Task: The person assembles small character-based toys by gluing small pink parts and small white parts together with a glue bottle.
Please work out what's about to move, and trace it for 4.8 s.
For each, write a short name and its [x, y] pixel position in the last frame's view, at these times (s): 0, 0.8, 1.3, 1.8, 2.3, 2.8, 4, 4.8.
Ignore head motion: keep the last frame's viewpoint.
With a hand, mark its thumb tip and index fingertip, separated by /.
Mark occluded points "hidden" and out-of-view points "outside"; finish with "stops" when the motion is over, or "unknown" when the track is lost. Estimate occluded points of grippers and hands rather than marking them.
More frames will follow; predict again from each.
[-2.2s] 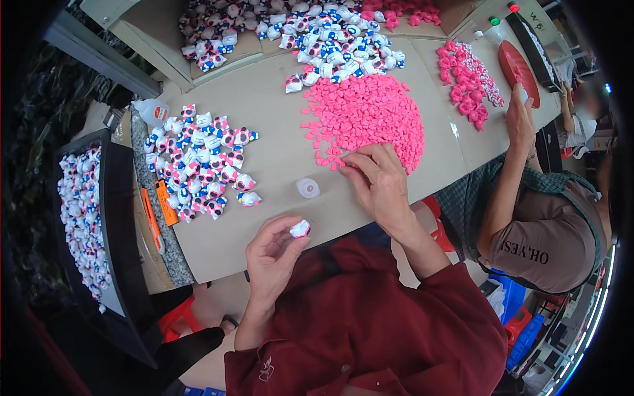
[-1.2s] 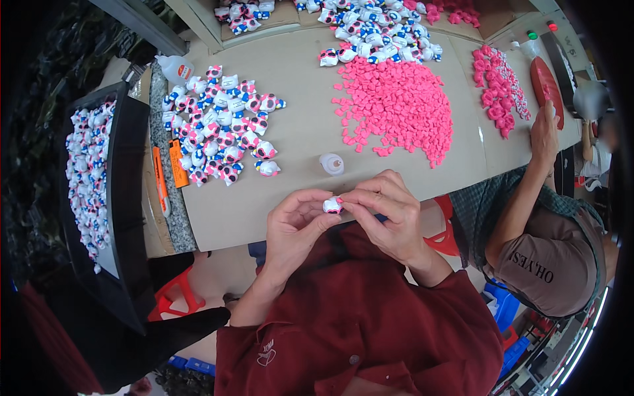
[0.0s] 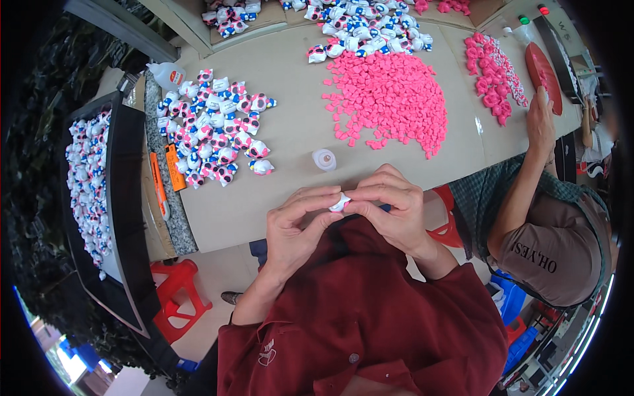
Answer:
translucent glue bottle with nozzle: [324, 159] [324, 159] [324, 159] [324, 159] [324, 159] [324, 159] [403, 163] [382, 184]
white and blue cat figurine: [339, 204] [330, 195] [329, 198] [325, 197] [324, 194] [323, 192] [278, 161] [278, 161]
white and blue cat figurine: [316, 53] [316, 53] [316, 53] [316, 53] [316, 53] [316, 53] [314, 51] [315, 182]
small pink bow: [345, 206] [338, 203] [335, 203] [330, 201] [329, 199] [329, 196] hidden hidden
left hand: [335, 213]/[336, 195] [329, 205]/[331, 183] [327, 211]/[327, 186] [321, 208]/[323, 185] [324, 207]/[323, 184] [323, 206]/[322, 181] [315, 58]/[311, 42] [320, 190]/[315, 167]
right hand: [349, 206]/[350, 197] [342, 207]/[343, 197] [340, 208]/[341, 197] [342, 207]/[337, 196] [341, 204]/[337, 193] [339, 200]/[335, 189] [385, 166]/[397, 141] [368, 194]/[378, 164]

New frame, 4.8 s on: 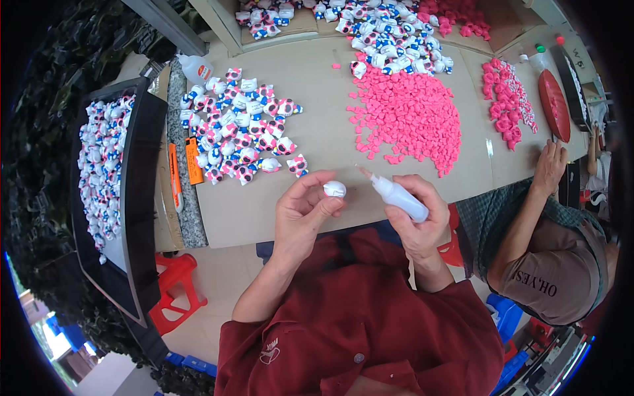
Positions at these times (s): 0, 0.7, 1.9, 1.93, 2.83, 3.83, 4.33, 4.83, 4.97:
translucent glue bottle with nozzle: [398, 197] [389, 210] [353, 167] stops
white and blue cat figurine: [335, 189] [332, 188] [325, 201] [324, 201] [346, 204] [350, 213] [346, 208] stops
small pink bow: hidden hidden hidden hidden [388, 174] [356, 212] [352, 206] [351, 215] [349, 214]
left hand: [337, 198]/[335, 175] [338, 200]/[331, 176] [329, 213]/[322, 187] [329, 214]/[322, 188] [345, 215]/[343, 190] [348, 223]/[349, 203] [347, 223]/[343, 201] stops
right hand: [383, 205]/[396, 177] [375, 217]/[385, 193] [355, 181]/[361, 158] [353, 179]/[359, 157] [395, 179]/[395, 172] [371, 213]/[366, 208] [363, 215]/[361, 207] [359, 216]/[363, 208] [358, 214]/[360, 207]

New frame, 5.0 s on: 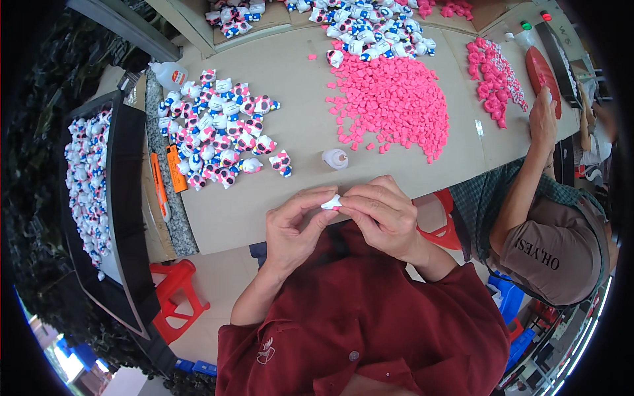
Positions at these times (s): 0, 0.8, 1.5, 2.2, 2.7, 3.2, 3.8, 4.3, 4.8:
translucent glue bottle with nozzle: [335, 158] [339, 161] [427, 158] [401, 179] [371, 193] [365, 195] [366, 194] [369, 172] [327, 165]
white and blue cat figurine: [280, 163] [268, 140] stops
white and blue cat figurine: [332, 202] [293, 167] [271, 154] stops
white and blue cat figurine: [335, 58] [335, 58] [335, 58] [324, 166] [306, 179] [309, 180] [310, 179] [305, 185] [313, 206]
left hand: [333, 215]/[331, 194] [301, 181]/[307, 162] [382, 155]/[380, 144] [328, 175]/[323, 152] [310, 189]/[305, 161] [315, 190]/[312, 162] [314, 189]/[312, 161] [313, 196]/[307, 169] [315, 216]/[308, 193]
right hand: [346, 208]/[347, 200] [339, 176]/[347, 148] [417, 165]/[424, 151] [385, 187]/[396, 158] [357, 206]/[364, 176] [352, 206]/[358, 178] [355, 203]/[360, 178] [359, 184]/[366, 153] [382, 161]/[384, 147]

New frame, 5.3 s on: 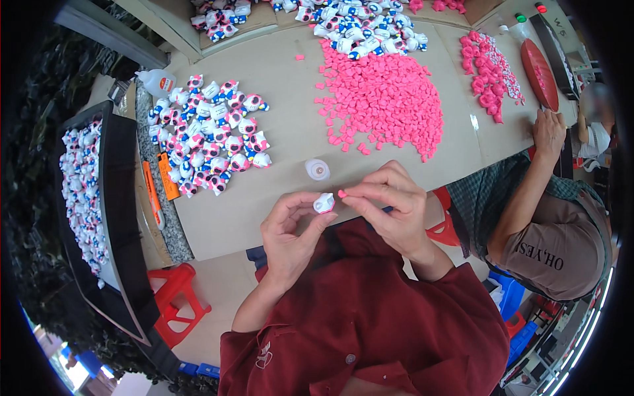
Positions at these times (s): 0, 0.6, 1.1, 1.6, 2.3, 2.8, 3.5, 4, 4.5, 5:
translucent glue bottle with nozzle: [317, 169] [317, 169] [317, 169] [315, 170] [321, 170] [323, 177] [323, 182] [323, 185] [320, 182] [334, 180]
white and blue cat figurine: [323, 203] [329, 209] [316, 207] [255, 159] hidden hidden hidden hidden hidden hidden
pile of cat figurines with pink bows: [207, 135] [207, 135] [207, 135] [202, 132] [182, 110] stops
handful of white and blue cat figurines: hidden hidden hidden hidden hidden hidden outside outside outside [300, 51]
small pink bow: [342, 194] [337, 211] [326, 209] hidden hidden hidden hidden hidden hidden hidden
left hand: [330, 215]/[317, 193] [327, 218]/[322, 201] [322, 218]/[315, 197] [282, 182]/[266, 152] [256, 99]/[239, 59] [225, 169]/[216, 154] [306, 24]/outside [323, 19]/outside [316, 13]/outside [326, 69]/[319, 45]
right hand: [352, 198]/[351, 189] [348, 201]/[347, 193] [331, 208]/[334, 202] [320, 180]/[320, 156] [323, 178]/[325, 158] [326, 186]/[326, 164] [323, 190]/[325, 169] [323, 189]/[324, 170] [320, 190]/[323, 169] [331, 187]/[334, 166]

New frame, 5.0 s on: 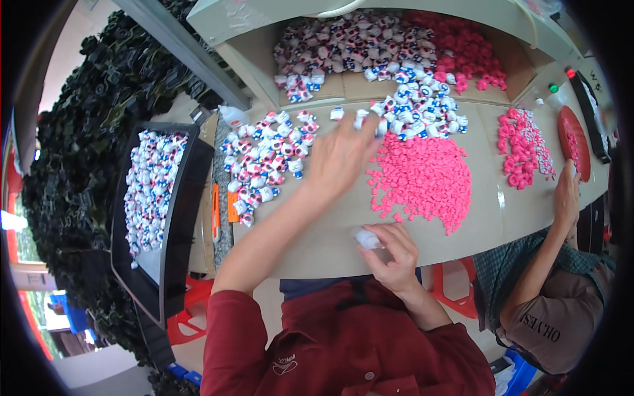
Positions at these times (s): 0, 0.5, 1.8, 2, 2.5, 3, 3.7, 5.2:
translucent glue bottle with nozzle: [367, 239] [369, 231] [378, 255] [377, 255] [378, 255] [356, 229] stops
white and blue cat figurine: hidden hidden [332, 238] [332, 238] [329, 237] [327, 257] [337, 256] [355, 258]
handful of white and blue cat figurines: [356, 126] [341, 196] stops
left hand: [375, 144]/[371, 123] [348, 224]/[347, 184] [336, 248]/[334, 226] [336, 248]/[335, 226] [334, 247]/[331, 228] [330, 270]/[328, 248] [337, 267]/[336, 247] [356, 268]/[356, 251]
right hand: [364, 245]/[369, 228] [365, 240]/[373, 221] [369, 264]/[375, 240] [369, 264]/[375, 240] [371, 263]/[377, 240] [359, 240]/[365, 219] [369, 245]/[377, 224] [364, 260]/[367, 253]

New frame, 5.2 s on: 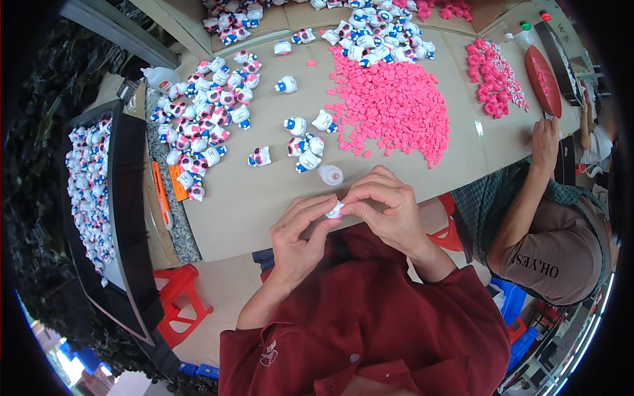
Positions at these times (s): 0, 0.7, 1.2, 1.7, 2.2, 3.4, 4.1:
translucent glue bottle with nozzle: [331, 175] [331, 175] [360, 187] [366, 209] [358, 209] [334, 179] [334, 179]
white and blue cat figurine: [335, 210] [243, 152] [240, 161] stops
white and blue cat figurine: [259, 156] [259, 156] [283, 184] [299, 198] [301, 199] [310, 212] [327, 211]
small pink bow: hidden hidden hidden hidden hidden [383, 154] [336, 207]
left hand: [335, 220]/[333, 201] [254, 168]/[251, 144] [291, 193]/[281, 168] [312, 207]/[300, 179] [312, 206]/[301, 187] [313, 223]/[307, 202] [331, 218]/[320, 206]
right hand: [344, 210]/[346, 201] [338, 189]/[342, 170] [349, 200]/[355, 171] [353, 222]/[358, 192] [349, 221]/[351, 195] [384, 164]/[391, 152] [341, 217]/[342, 209]

